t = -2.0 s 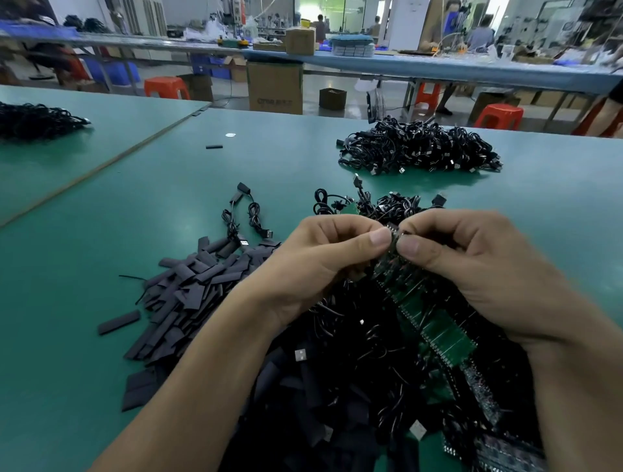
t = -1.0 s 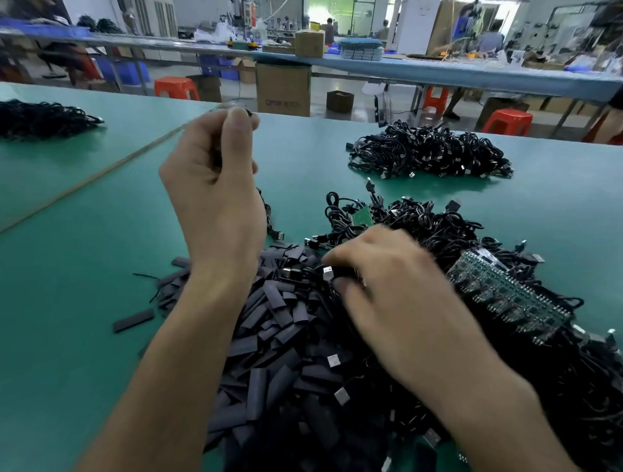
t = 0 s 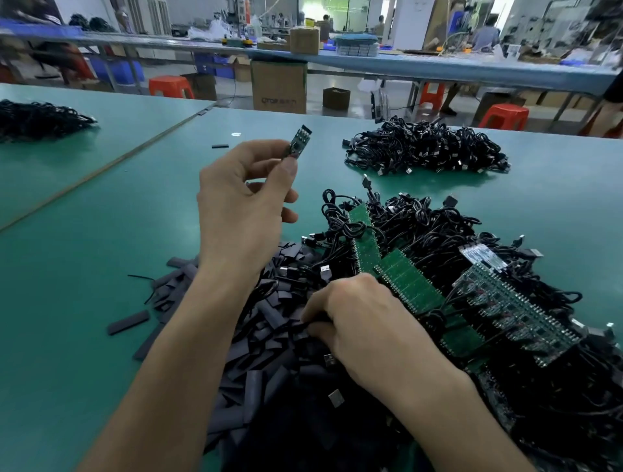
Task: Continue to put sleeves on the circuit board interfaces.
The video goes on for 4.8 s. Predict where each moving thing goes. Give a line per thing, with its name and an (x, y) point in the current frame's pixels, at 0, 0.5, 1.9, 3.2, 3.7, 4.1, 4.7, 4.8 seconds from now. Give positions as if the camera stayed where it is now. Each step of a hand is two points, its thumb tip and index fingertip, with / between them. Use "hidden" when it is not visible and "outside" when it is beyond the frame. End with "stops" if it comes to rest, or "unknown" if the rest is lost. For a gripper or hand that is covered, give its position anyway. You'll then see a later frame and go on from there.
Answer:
black USB cable with small circuit board: (298, 144) (334, 168) (382, 221) (384, 231) (384, 234) (387, 243) (388, 225) (391, 227)
black sleeve: hidden (369, 258) (426, 222) (420, 235) (417, 234) (420, 241) (409, 206) (409, 205)
left hand: (291, 158)/(295, 148) (321, 179)/(327, 175) (367, 224)/(373, 220) (379, 235)/(368, 239) (371, 240)/(376, 242) (379, 243)/(379, 250) (376, 226)/(379, 238) (381, 226)/(384, 237)
right hand: (312, 319)/(295, 310) (342, 257)/(340, 254) (392, 226)/(407, 200) (399, 236)/(400, 218) (403, 236)/(402, 217) (398, 240)/(394, 217) (397, 216)/(421, 178) (393, 217)/(420, 172)

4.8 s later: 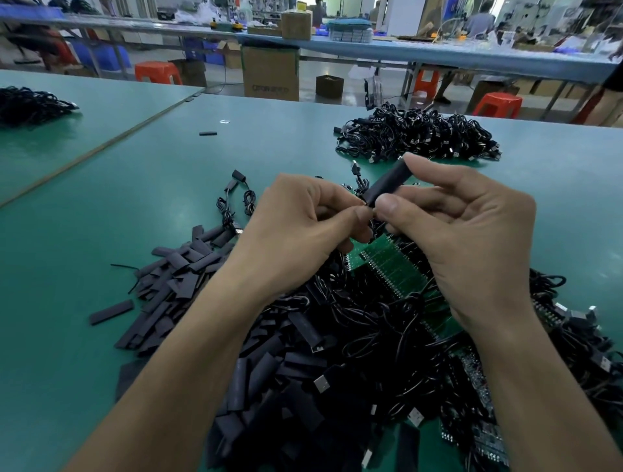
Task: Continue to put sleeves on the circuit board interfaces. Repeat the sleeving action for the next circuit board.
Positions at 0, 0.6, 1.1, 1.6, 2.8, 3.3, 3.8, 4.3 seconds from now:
green circuit board panel: (543, 313) hidden hidden hidden (422, 257) (425, 259) (435, 259) hidden
black USB cable with small circuit board: (369, 206) (373, 211) (303, 169) (241, 181) (228, 200) stops
black sleeve: (387, 183) (437, 167) (379, 85) (241, 173) (223, 173) stops
black USB cable with small circuit board: hidden hidden hidden hidden (387, 241) (390, 232) (375, 225) (284, 111)
left hand: (366, 211)/(369, 222) (380, 270)/(368, 236) (298, 180)/(303, 193) (241, 183)/(234, 198) (394, 254)/(383, 239) (400, 241)/(385, 246) (390, 217)/(382, 230) (285, 116)/(287, 115)
right hand: (377, 200)/(405, 154) (427, 171)/(453, 154) (413, 187)/(420, 169) (433, 220)/(409, 210) (395, 239)/(403, 225) (404, 233)/(388, 238) (410, 227)/(408, 233) (381, 228)/(375, 199)

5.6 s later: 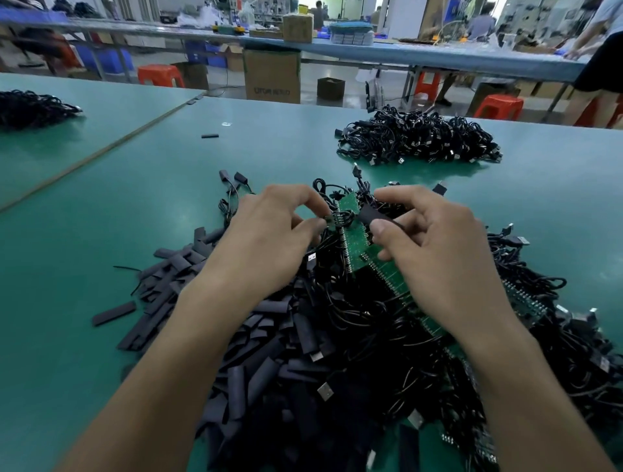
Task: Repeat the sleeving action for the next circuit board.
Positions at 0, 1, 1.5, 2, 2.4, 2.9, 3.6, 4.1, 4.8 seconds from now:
black USB cable with small circuit board: (331, 223) (343, 222) (344, 218) (349, 237) (357, 239) (353, 232) (351, 237) (356, 230) (365, 229)
black sleeve: (378, 218) (379, 219) (379, 220) (378, 240) (384, 240) (384, 237) (379, 238) (380, 213) (386, 212)
left hand: (327, 215)/(334, 217) (346, 212)/(353, 216) (341, 212)/(352, 212) (350, 234)/(346, 226) (363, 235)/(340, 238) (351, 220)/(352, 242) (354, 222)/(354, 240) (350, 214)/(359, 230) (365, 216)/(370, 231)
right hand: (373, 220)/(364, 194) (374, 211)/(374, 197) (372, 216)/(374, 192) (367, 241)/(358, 217) (368, 238)/(363, 221) (374, 229)/(371, 215) (372, 228)/(369, 208) (371, 209)/(399, 163) (401, 192)/(409, 184)

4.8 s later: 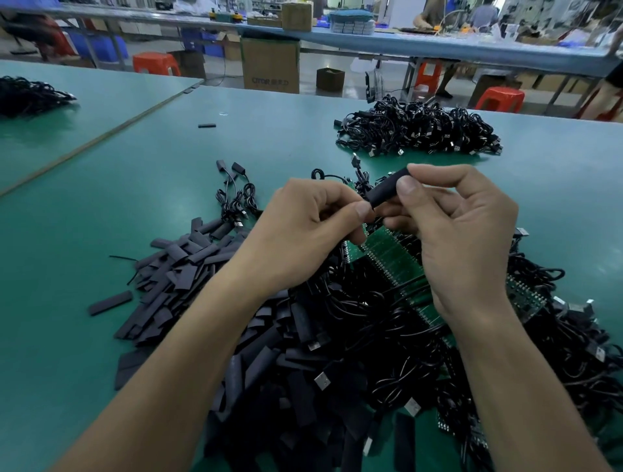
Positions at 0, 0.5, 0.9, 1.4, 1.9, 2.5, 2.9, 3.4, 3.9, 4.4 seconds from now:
green circuit board panel: (521, 297) hidden hidden hidden hidden (439, 254) (420, 241) (419, 244) (416, 249) (449, 250)
black USB cable with small circuit board: (366, 207) (384, 202) (387, 216) (257, 173) (234, 197) stops
black sleeve: (387, 188) (417, 171) (443, 165) (252, 154) (219, 179) stops
black USB cable with small circuit board: hidden hidden hidden hidden hidden (408, 236) (387, 224) (383, 226) (382, 236) (268, 184)
left hand: (365, 204)/(369, 221) (383, 234)/(371, 200) (370, 258)/(368, 231) (255, 165)/(250, 161) (278, 182)/(278, 173) (415, 242)/(403, 238) (390, 231)/(377, 242) (394, 231)/(379, 228) (396, 237)/(389, 237) (253, 115)/(255, 127)
right hand: (401, 180)/(410, 172) (422, 170)/(433, 160) (444, 167)/(455, 159) (413, 195)/(411, 198) (442, 229)/(413, 231) (406, 218)/(416, 185) (401, 215)/(411, 196) (404, 220)/(398, 203) (403, 226)/(397, 215) (433, 219)/(432, 215)

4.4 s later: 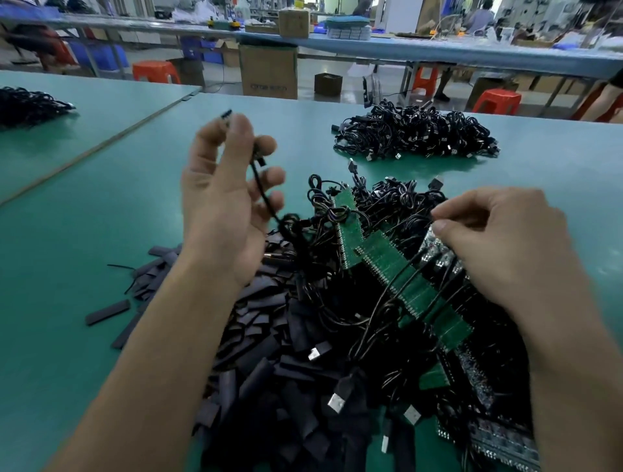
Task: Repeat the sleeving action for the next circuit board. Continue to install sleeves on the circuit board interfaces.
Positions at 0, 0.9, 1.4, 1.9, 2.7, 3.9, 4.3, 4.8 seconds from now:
green circuit board panel: (446, 255) (472, 270) hidden hidden hidden hidden hidden hidden
black USB cable with small circuit board: (263, 193) (279, 147) (358, 198) (364, 197) (369, 198) (365, 211) (365, 212) (369, 214)
black sleeve: hidden hidden (403, 198) (414, 190) (404, 197) (396, 211) stops
left hand: (247, 124)/(249, 136) (279, 155)/(279, 144) (342, 203)/(353, 183) (355, 203)/(361, 194) (364, 201)/(374, 193) (353, 210)/(354, 232) (354, 210)/(354, 231) (361, 211)/(358, 233)
right hand: (430, 224)/(428, 221) (273, 290)/(274, 295) (405, 191)/(392, 178) (400, 188)/(407, 163) (384, 196)/(395, 173) (383, 214)/(385, 196) (383, 211)/(382, 197) (388, 209)/(387, 195)

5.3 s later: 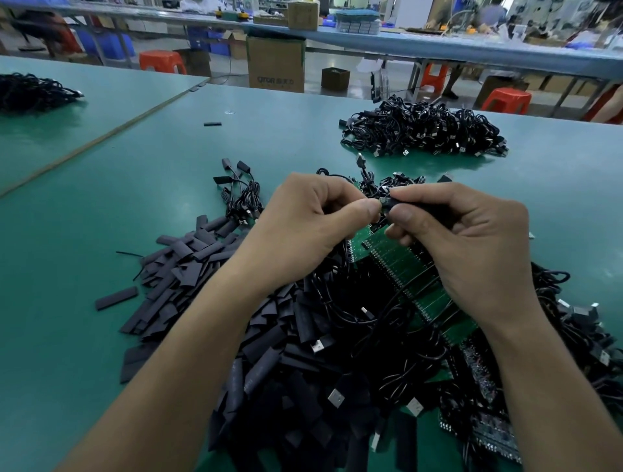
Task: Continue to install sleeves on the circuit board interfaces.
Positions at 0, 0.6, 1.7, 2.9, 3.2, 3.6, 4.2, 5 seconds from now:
green circuit board panel: hidden hidden hidden hidden hidden (436, 249) (422, 238) (462, 243)
black USB cable with small circuit board: (384, 204) (382, 205) (380, 196) (262, 160) (249, 178) (254, 188) (254, 188) hidden
black sleeve: (414, 207) (412, 205) (404, 177) (267, 133) (246, 163) (248, 158) (248, 158) hidden
black USB cable with small circuit board: hidden hidden hidden hidden hidden (424, 246) (398, 221) (320, 185)
left hand: (371, 203)/(364, 223) (373, 204)/(372, 224) (378, 201)/(384, 215) (269, 159)/(271, 182) (253, 188)/(241, 174) (384, 192)/(382, 195) (418, 228)/(395, 227) (307, 119)/(321, 146)
right hand: (393, 207)/(394, 189) (390, 205)/(397, 172) (421, 173)/(430, 143) (413, 195)/(407, 187) (440, 234)/(397, 219) (445, 238)/(410, 213) (415, 219)/(401, 190) (438, 222)/(445, 221)

